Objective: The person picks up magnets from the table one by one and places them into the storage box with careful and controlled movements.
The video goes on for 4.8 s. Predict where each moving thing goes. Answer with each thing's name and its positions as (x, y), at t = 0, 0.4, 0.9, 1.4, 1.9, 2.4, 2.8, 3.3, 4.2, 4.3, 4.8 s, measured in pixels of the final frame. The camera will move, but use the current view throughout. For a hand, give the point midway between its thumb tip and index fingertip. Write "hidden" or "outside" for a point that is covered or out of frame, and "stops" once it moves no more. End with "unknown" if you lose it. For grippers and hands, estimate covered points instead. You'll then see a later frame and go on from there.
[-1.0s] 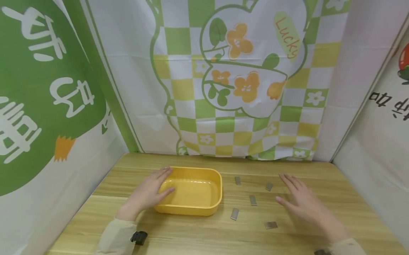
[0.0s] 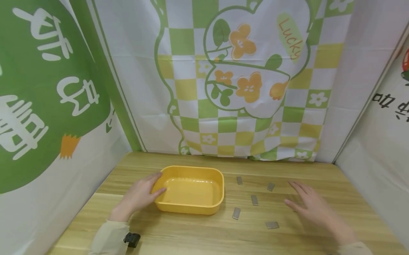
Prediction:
right hand: (280, 189) (282, 190) (285, 192) (288, 194) (289, 198) (288, 200) stops

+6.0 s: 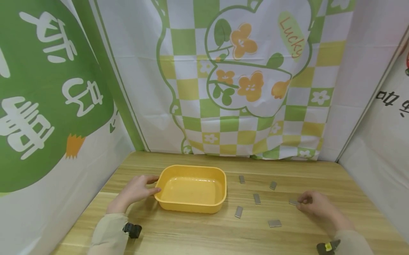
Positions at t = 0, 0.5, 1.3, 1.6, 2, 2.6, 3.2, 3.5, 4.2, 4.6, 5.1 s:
small gray rectangular magnet: (293, 203) (294, 202) (295, 202) (295, 202) (294, 202) (294, 202) (294, 201) (294, 199) (293, 195) (290, 192) (285, 188)
right hand: (290, 202) (290, 202) (291, 203) (291, 203) (291, 203) (290, 203) (291, 202) (291, 200) (288, 196) (285, 193) (281, 189)

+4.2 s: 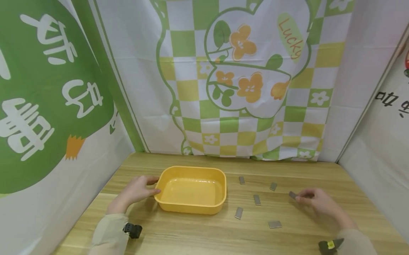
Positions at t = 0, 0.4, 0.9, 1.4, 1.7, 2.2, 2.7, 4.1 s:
small gray rectangular magnet: (293, 196) (290, 192) (285, 189) (281, 186) (278, 184) (270, 183) (262, 181) (241, 177)
right hand: (288, 196) (285, 194) (281, 189) (276, 187) (272, 185) (265, 183) (258, 181) (238, 177)

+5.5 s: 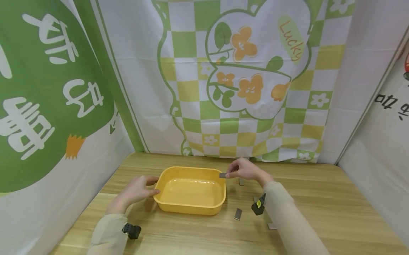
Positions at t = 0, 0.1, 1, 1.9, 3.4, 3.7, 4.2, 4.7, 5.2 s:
small gray rectangular magnet: (223, 175) (222, 175) (214, 176) (204, 181) (200, 188) (201, 193) stops
right hand: (220, 175) (219, 175) (211, 175) (202, 179) (198, 184) (198, 181) (199, 179) (204, 177) (208, 177)

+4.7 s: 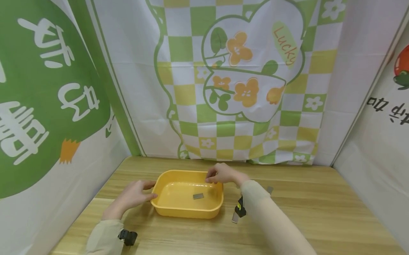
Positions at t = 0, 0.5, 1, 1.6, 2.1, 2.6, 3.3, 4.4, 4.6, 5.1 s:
right hand: (201, 180) (205, 180) (211, 181) (221, 184) (230, 187) (238, 191) (248, 197) (261, 210) (262, 212) (264, 218)

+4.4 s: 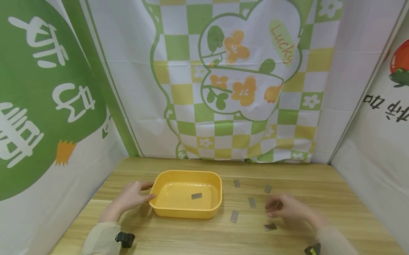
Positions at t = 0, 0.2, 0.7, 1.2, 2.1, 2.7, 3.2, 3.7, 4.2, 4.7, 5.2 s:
right hand: (260, 209) (261, 211) (263, 217) (264, 219) (265, 223) (265, 223) (266, 223) (266, 223) (266, 223) (266, 220) (265, 217)

